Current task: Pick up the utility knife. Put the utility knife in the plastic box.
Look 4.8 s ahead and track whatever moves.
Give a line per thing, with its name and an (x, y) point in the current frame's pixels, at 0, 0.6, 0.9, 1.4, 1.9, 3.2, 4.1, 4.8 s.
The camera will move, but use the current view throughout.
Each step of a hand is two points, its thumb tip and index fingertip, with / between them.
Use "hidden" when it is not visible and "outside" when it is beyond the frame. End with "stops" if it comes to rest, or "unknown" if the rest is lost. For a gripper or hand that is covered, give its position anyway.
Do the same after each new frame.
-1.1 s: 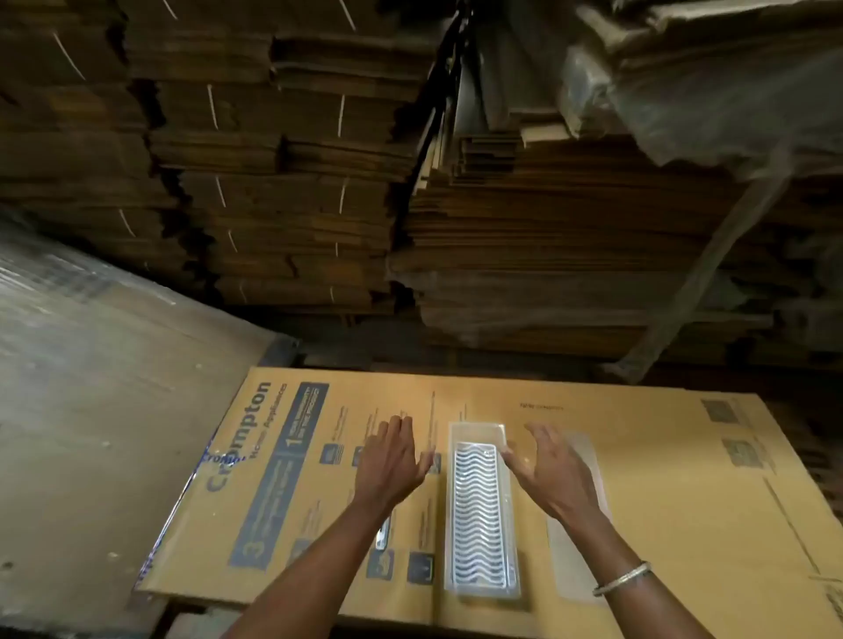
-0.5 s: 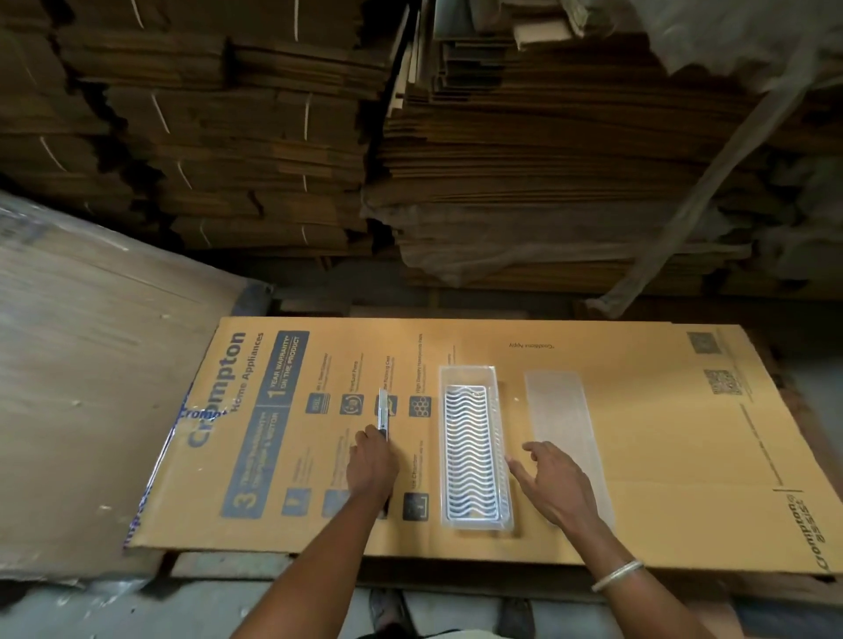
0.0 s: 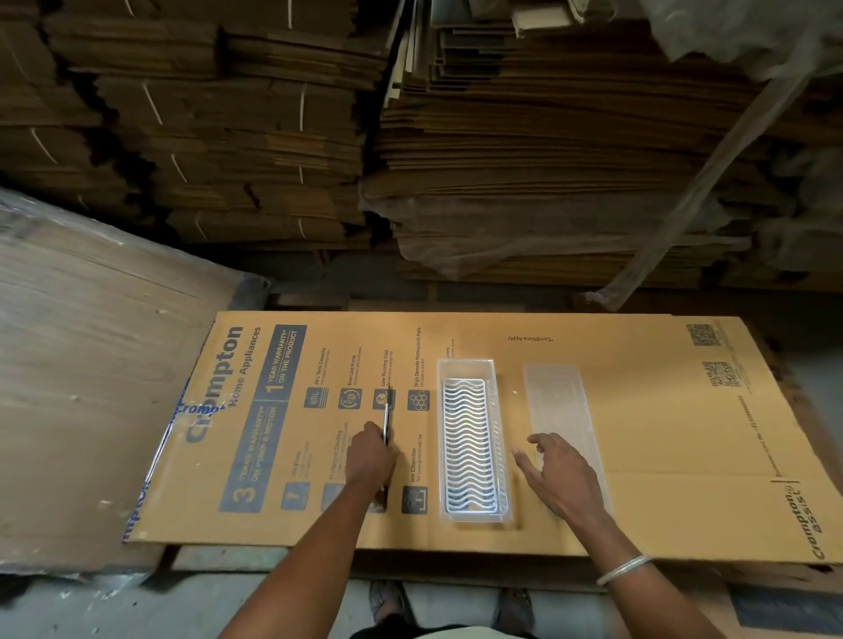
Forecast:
utility knife: (385, 445) (404, 420) (421, 408) (427, 405) (432, 417) hidden hidden (470, 445)
left hand: (391, 447)/(379, 443) (401, 427)/(420, 425) (416, 404)/(436, 415) (425, 407)/(440, 413) (431, 426)/(446, 410) (458, 427)/(468, 421) (462, 425)/(466, 419) (441, 430)/(429, 418)
right hand: (515, 449)/(528, 436) (519, 445)/(530, 436) (516, 443)/(527, 434) (519, 435)/(529, 428) (522, 430)/(530, 426) (563, 436)/(568, 436) (557, 452)/(577, 441) (529, 463)/(585, 419)

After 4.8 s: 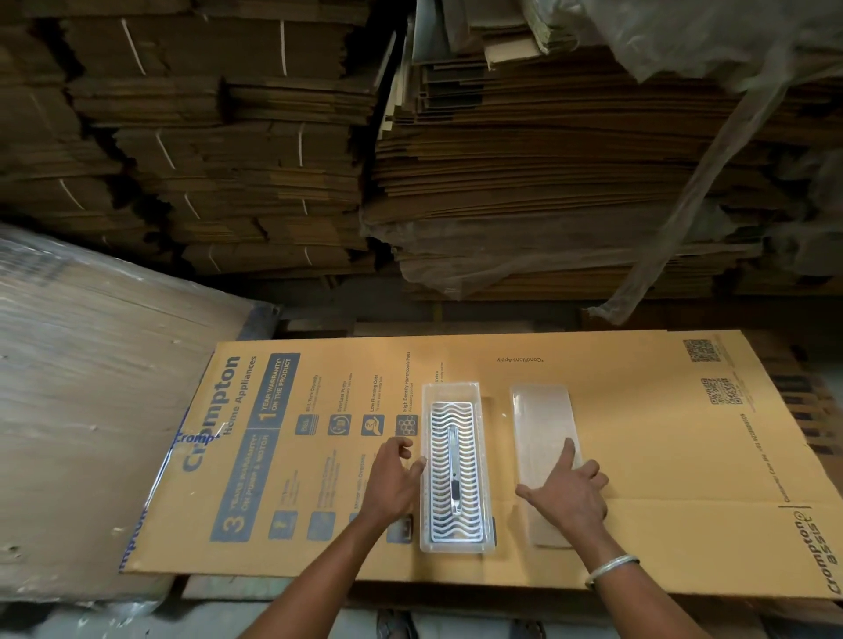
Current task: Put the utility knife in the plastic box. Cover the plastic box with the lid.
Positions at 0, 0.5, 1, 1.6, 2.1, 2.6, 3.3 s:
translucent plastic lid: (548, 461) (456, 465) stops
left hand: (422, 456)/(412, 443) (417, 499)/(420, 484) (435, 544)/(425, 505) (430, 540)/(424, 504) (436, 506)/(419, 441) (438, 485)/(431, 387) (446, 464)/(431, 380)
right hand: (514, 488)/(572, 441) (423, 496)/(474, 433) (412, 494)/(467, 438) (455, 491)/(466, 439) (484, 485)/(471, 435) (483, 483)/(461, 399) (459, 460)/(462, 388)

